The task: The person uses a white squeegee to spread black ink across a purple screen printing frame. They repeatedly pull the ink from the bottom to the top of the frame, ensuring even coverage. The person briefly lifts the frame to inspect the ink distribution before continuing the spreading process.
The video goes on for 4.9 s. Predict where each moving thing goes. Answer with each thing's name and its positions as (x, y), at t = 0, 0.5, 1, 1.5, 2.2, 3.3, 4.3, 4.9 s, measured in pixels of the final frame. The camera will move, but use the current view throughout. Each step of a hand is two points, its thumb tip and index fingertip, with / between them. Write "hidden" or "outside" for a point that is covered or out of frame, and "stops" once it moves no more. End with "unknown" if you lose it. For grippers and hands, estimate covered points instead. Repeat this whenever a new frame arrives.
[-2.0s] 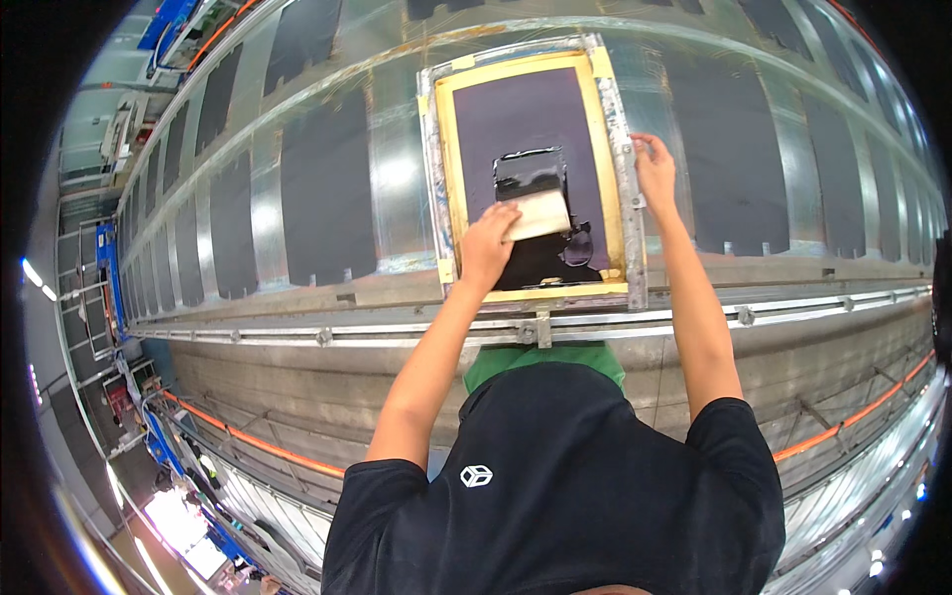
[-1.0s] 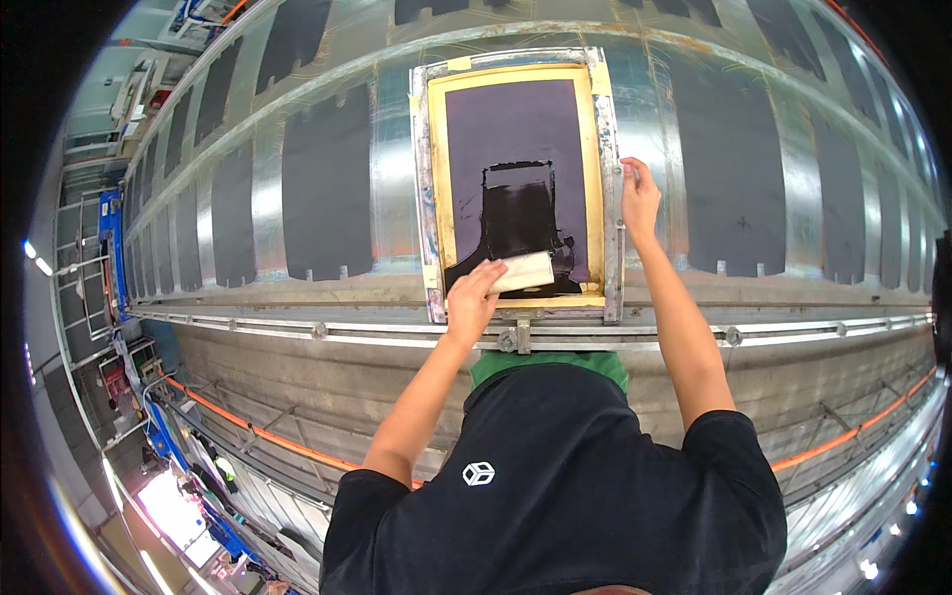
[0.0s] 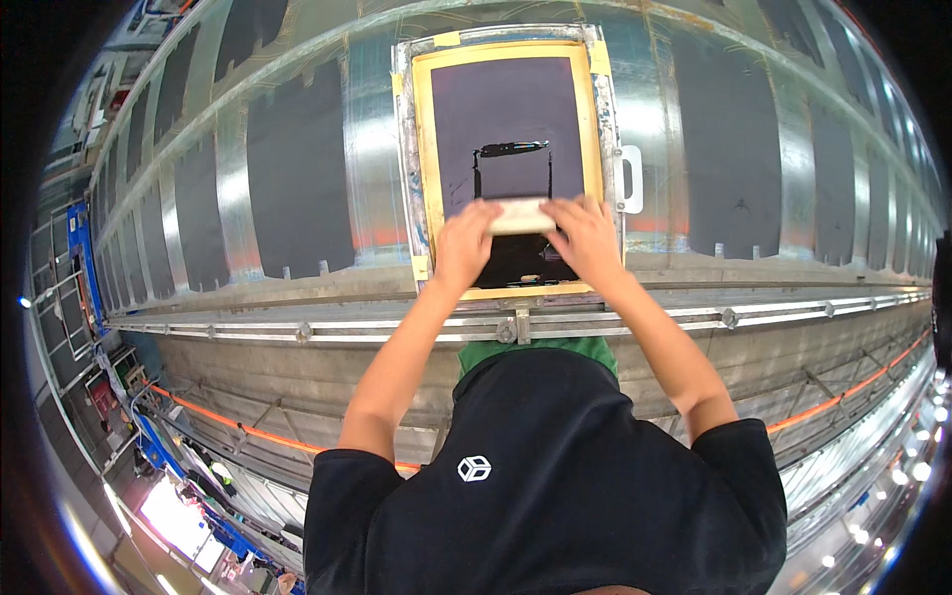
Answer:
white squeegee: (519, 216) (520, 244) (504, 168) (466, 268) (332, 269) (310, 243) (305, 202) (264, 287)
purple screen printing frame: (509, 164) (509, 164) (506, 160) (450, 163) (317, 197) (303, 197) (323, 193) (254, 212)
left hand: (482, 230)/(498, 208) (483, 260)/(499, 238) (478, 188)/(484, 162) (439, 291)/(448, 266) (314, 281)/(320, 266) (296, 255)/(299, 237) (291, 216)/(292, 199) (257, 304)/(252, 287)
right hand: (552, 233)/(544, 209) (552, 260)/(542, 238) (617, 141)/(617, 132) (569, 117)/(567, 114) (395, 156)/(399, 152) (333, 252)/(319, 234) (399, 156)/(405, 146) (298, 172)/(303, 166)

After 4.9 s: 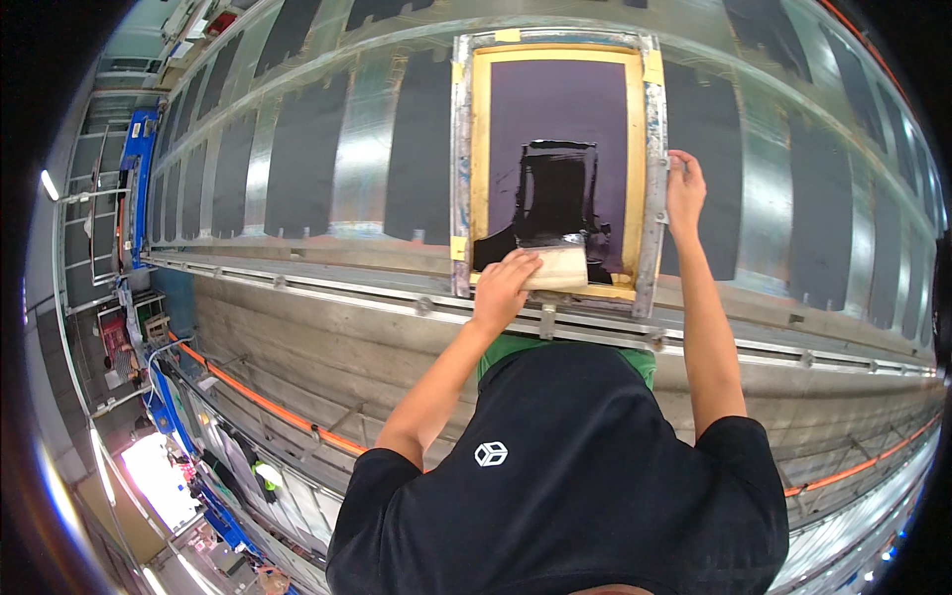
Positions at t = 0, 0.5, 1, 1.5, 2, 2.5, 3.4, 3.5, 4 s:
white squeegee: (555, 266) (455, 246) (470, 158) (463, 187) (457, 251) (461, 171) (326, 256) (318, 254) (315, 170)
purple screen printing frame: (556, 167) (471, 169) (461, 165) (461, 165) (461, 165) (472, 170) (317, 178) (311, 178) (290, 180)
left hand: (520, 286)/(539, 261) (426, 260)/(438, 238) (445, 165)/(455, 149) (436, 197)/(449, 180) (426, 255)/(443, 238) (436, 185)/(446, 167) (312, 272)/(316, 251) (304, 264)/(307, 245) (302, 178)/(306, 165)
right hand: (674, 156)/(671, 153) (578, 158)/(578, 155) (496, 173)/(493, 151) (490, 202)/(484, 182) (483, 269)/(478, 245) (575, 154)/(578, 150) (394, 150)/(399, 148) (387, 155)/(392, 152) (336, 171)/(335, 153)

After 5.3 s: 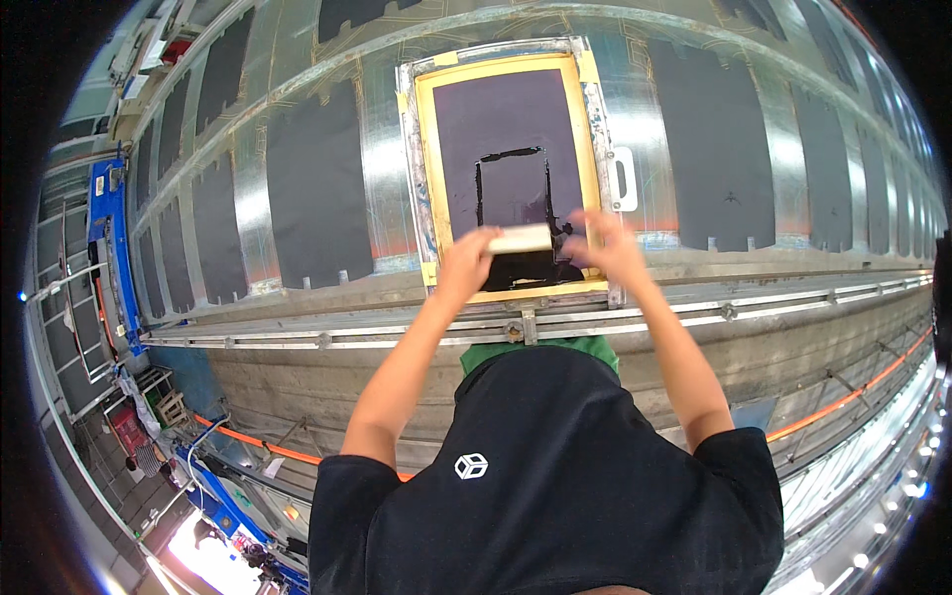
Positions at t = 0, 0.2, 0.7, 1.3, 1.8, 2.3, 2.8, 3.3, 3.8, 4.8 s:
white squeegee: (518, 239) (505, 173) (494, 273) (341, 281) (323, 206) (337, 274) (332, 230) (324, 224) (333, 276) (231, 260)
purple screen printing frame: (509, 170) (510, 173) (478, 169) (332, 208) (329, 209) (329, 209) (329, 209) (329, 209) (322, 207) (242, 244)
left hand: (486, 249)/(497, 231) (485, 186)/(488, 171) (463, 290)/(474, 270) (330, 292)/(331, 277) (310, 223)/(312, 208) (320, 281)/(324, 267) (314, 243)/(320, 228) (311, 238)/(312, 224) (319, 292)/(319, 276) (226, 272)/(224, 260)
right hand: (577, 240)/(582, 214) (622, 157)/(628, 144) (600, 129)/(593, 124) (409, 168)/(413, 164) (363, 189)/(364, 167) (359, 283)/(347, 263) (355, 239)/(345, 224) (407, 194)/(417, 176) (392, 153)/(400, 149) (271, 219)/(275, 210)

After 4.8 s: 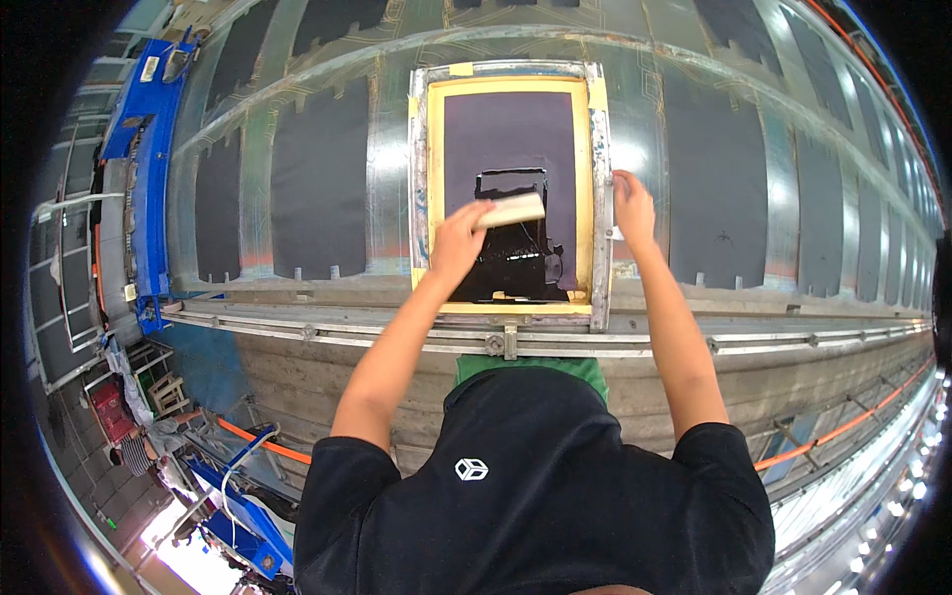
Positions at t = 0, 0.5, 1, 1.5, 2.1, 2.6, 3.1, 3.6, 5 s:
white squeegee: (509, 211) (516, 231) (517, 183) (511, 274) (508, 242) (384, 276) (326, 266) (330, 213) (331, 274)
purple screen printing frame: (509, 193) (508, 190) (508, 190) (508, 190) (507, 181) (371, 193) (348, 199) (331, 206) (331, 206)
left hand: (480, 228)/(491, 206) (483, 240)/(497, 221) (485, 193)/(497, 176) (478, 279)/(491, 261) (477, 265)/(490, 240) (366, 301)/(369, 278) (316, 283)/(315, 268) (312, 227)/(318, 214) (315, 276)/(320, 261)
right hand: (612, 179)/(614, 170) (544, 246)/(538, 225) (549, 195)/(540, 178) (547, 288)/(549, 260) (618, 158)/(614, 154) (459, 164)/(460, 160) (420, 172)/(421, 168) (344, 192)/(350, 168) (355, 283)/(355, 259)

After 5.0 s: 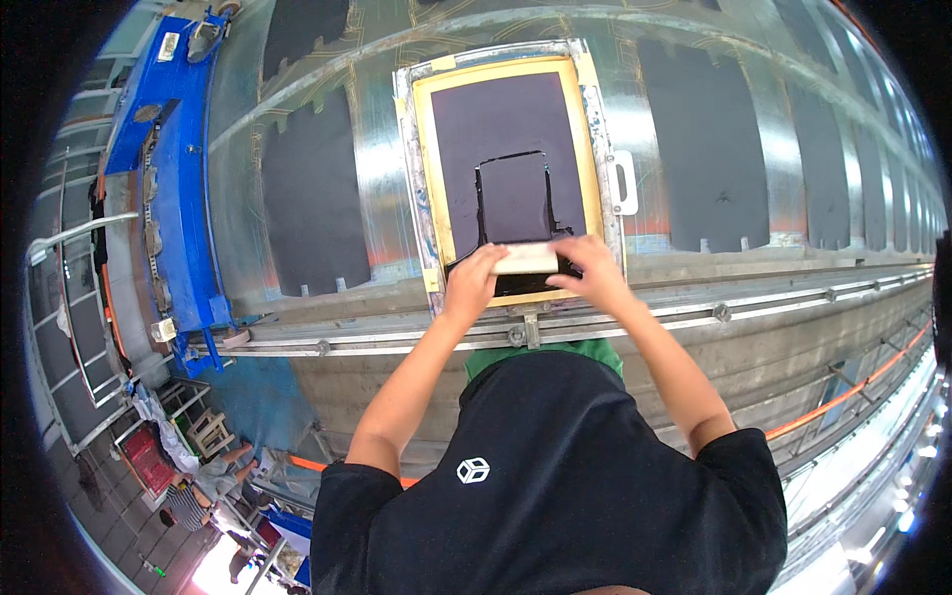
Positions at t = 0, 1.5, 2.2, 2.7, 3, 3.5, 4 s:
white squeegee: (522, 259) (320, 245) (334, 254) (323, 209) (336, 274) (321, 215) (338, 298)
purple screen printing frame: (509, 176) (328, 215) (318, 219) (318, 219) (318, 219) (343, 212) (334, 211)
left hand: (489, 265)/(502, 245) (310, 261)/(306, 245) (318, 267)/(322, 250) (307, 222)/(310, 208) (318, 285)/(323, 268) (309, 229)/(310, 215) (319, 310)/(320, 290)
right hand: (562, 266)/(562, 238) (406, 177)/(407, 173) (356, 262)/(349, 248) (345, 214)/(340, 200) (357, 281)/(350, 267) (413, 180)/(422, 165) (400, 169)/(405, 165)

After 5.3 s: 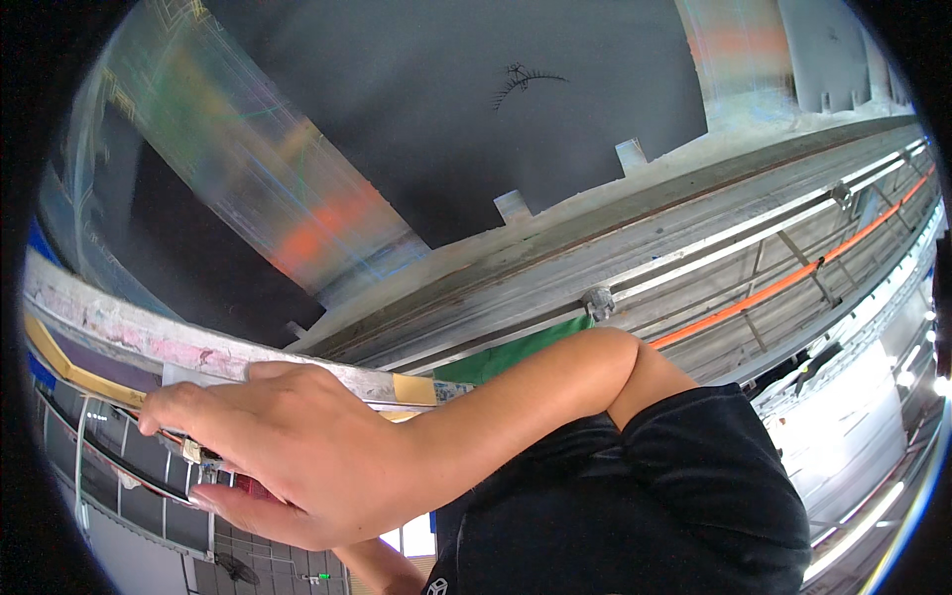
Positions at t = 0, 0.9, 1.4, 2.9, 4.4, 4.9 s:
white squeegee: hidden (368, 488) (361, 463) (276, 463) (91, 359) (43, 304)
purple screen printing frame: (164, 364) (287, 497) (300, 461) (241, 457) (74, 329) hidden
right hand: (220, 495)/(164, 418) (256, 505)/(240, 493) (258, 464)/(248, 458) (213, 451)/(213, 446) (66, 325)/(67, 319) unknown

